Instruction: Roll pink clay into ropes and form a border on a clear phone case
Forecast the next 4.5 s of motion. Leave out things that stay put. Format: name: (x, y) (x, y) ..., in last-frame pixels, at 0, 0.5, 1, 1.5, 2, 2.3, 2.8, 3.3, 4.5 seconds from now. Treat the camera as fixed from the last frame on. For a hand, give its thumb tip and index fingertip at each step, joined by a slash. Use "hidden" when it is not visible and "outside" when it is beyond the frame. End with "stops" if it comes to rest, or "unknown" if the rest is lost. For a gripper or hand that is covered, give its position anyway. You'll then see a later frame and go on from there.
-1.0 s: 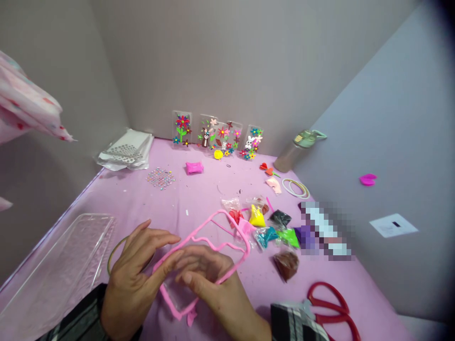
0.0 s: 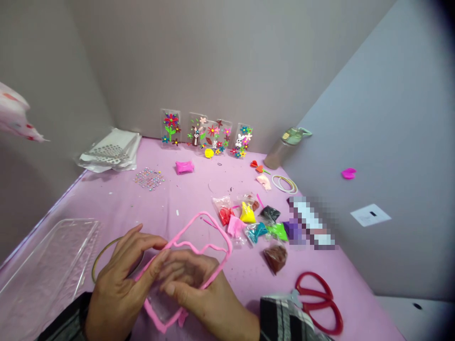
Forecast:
clear phone case with pink clay border: (184, 270) (199, 251) (201, 253) (200, 254) (197, 257) (200, 250) (206, 245) (181, 247) (187, 261)
left hand: (164, 254)/(165, 247) (149, 239)/(157, 240) (166, 246)/(165, 246) (163, 248)/(166, 249) (165, 249)/(168, 251) (154, 237)/(161, 238) (162, 238)/(165, 238) (148, 230)/(147, 220) (162, 244)/(160, 246)
right hand: (158, 295)/(155, 266) (183, 259)/(180, 243) (175, 266)/(176, 246) (172, 269)/(172, 250) (170, 271)/(169, 252) (181, 258)/(180, 243) (187, 252)/(186, 236) (174, 306)/(173, 248) (205, 230)/(203, 224)

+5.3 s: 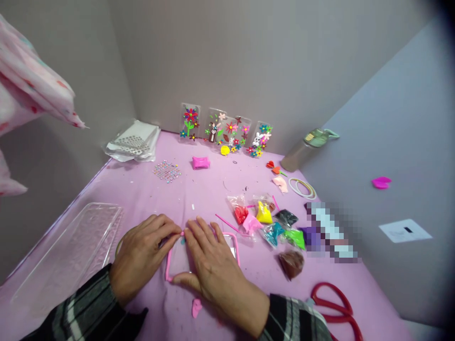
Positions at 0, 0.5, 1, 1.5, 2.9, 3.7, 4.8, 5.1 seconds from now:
right hand: (170, 281)/(182, 231) (177, 273)/(187, 229) (173, 280)/(186, 234) (170, 286)/(185, 232) (165, 282)/(177, 234) (194, 240)/(193, 235) (188, 234)/(189, 234) (187, 233)/(188, 236)

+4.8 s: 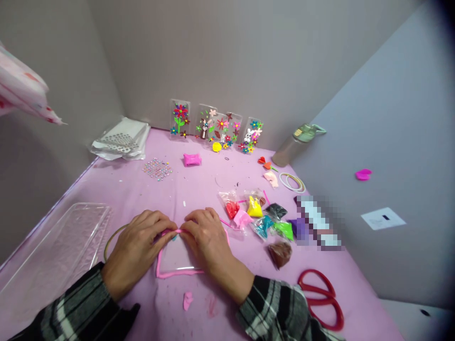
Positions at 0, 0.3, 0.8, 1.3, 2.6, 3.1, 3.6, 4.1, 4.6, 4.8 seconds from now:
right hand: (179, 230)/(180, 230) (178, 229)/(180, 232) (182, 229)/(183, 228) (191, 223)/(192, 224) (227, 258)/(219, 263) (195, 272)/(197, 280) (191, 271)/(195, 276) (194, 266)/(197, 272) (191, 267)/(192, 275) (188, 269)/(193, 273)

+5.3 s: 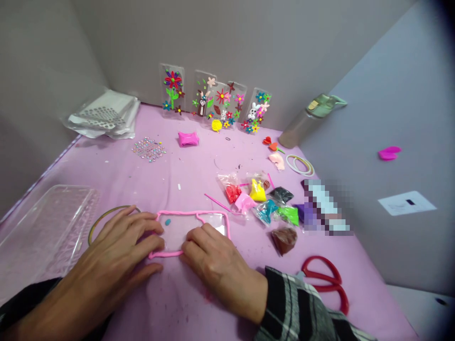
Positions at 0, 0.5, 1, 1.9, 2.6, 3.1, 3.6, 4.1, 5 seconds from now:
left hand: (158, 256)/(164, 248) (148, 250)/(160, 249) (183, 255)/(190, 249) (194, 250)/(203, 247) (209, 244)/(213, 251) (199, 245)/(204, 248) (191, 244)/(199, 248) (177, 250)/(183, 250) (162, 250)/(172, 245)
right hand: (184, 254)/(187, 260) (207, 231)/(196, 232) (218, 234)/(218, 237) (213, 248)/(213, 254) (225, 248)/(226, 252) (222, 248)/(227, 257) (209, 251)/(212, 254) (198, 252)/(201, 258) (199, 247)/(199, 258)

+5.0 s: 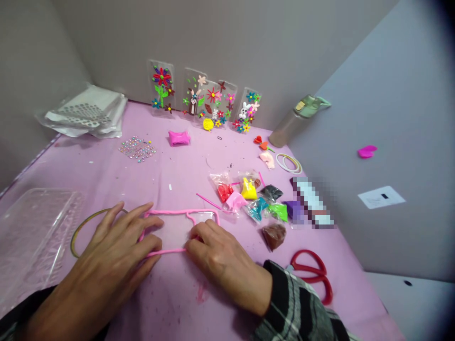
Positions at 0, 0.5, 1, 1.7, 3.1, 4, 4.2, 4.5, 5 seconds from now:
left hand: (153, 253)/(163, 247) (177, 246)/(186, 247) (180, 246)/(188, 249) (178, 250)/(183, 253) (137, 250)/(145, 253) (131, 245)/(145, 243) (133, 244)/(144, 235) (137, 245)/(145, 228) (138, 244)/(150, 236)

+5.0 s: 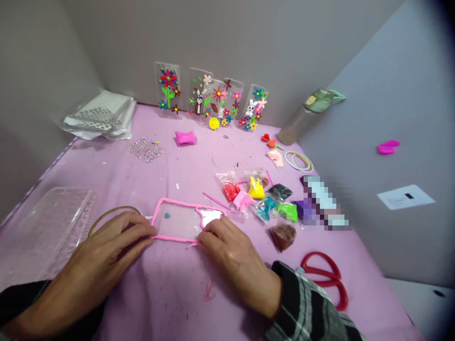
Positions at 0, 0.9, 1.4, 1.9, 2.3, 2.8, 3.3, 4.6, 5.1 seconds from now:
clear phone case with pink clay border: (188, 223) (191, 222) (190, 222) (190, 222) (188, 222) (189, 221) (190, 223) (190, 262) (192, 251)
left hand: (148, 241)/(158, 234) (191, 239)/(191, 243) (188, 237)/(189, 242) (186, 238)/(188, 243) (186, 239)/(185, 240) (171, 238)/(172, 237) (154, 229)/(160, 222) (187, 245)/(195, 217) (190, 268)/(185, 255)
right hand: (203, 242)/(200, 249) (200, 242)/(202, 251) (194, 246)/(198, 247) (192, 244)/(196, 248) (191, 244)/(195, 249) (193, 243)/(194, 244) (233, 215)/(229, 209) (217, 274)/(209, 246) (221, 226)/(208, 217)

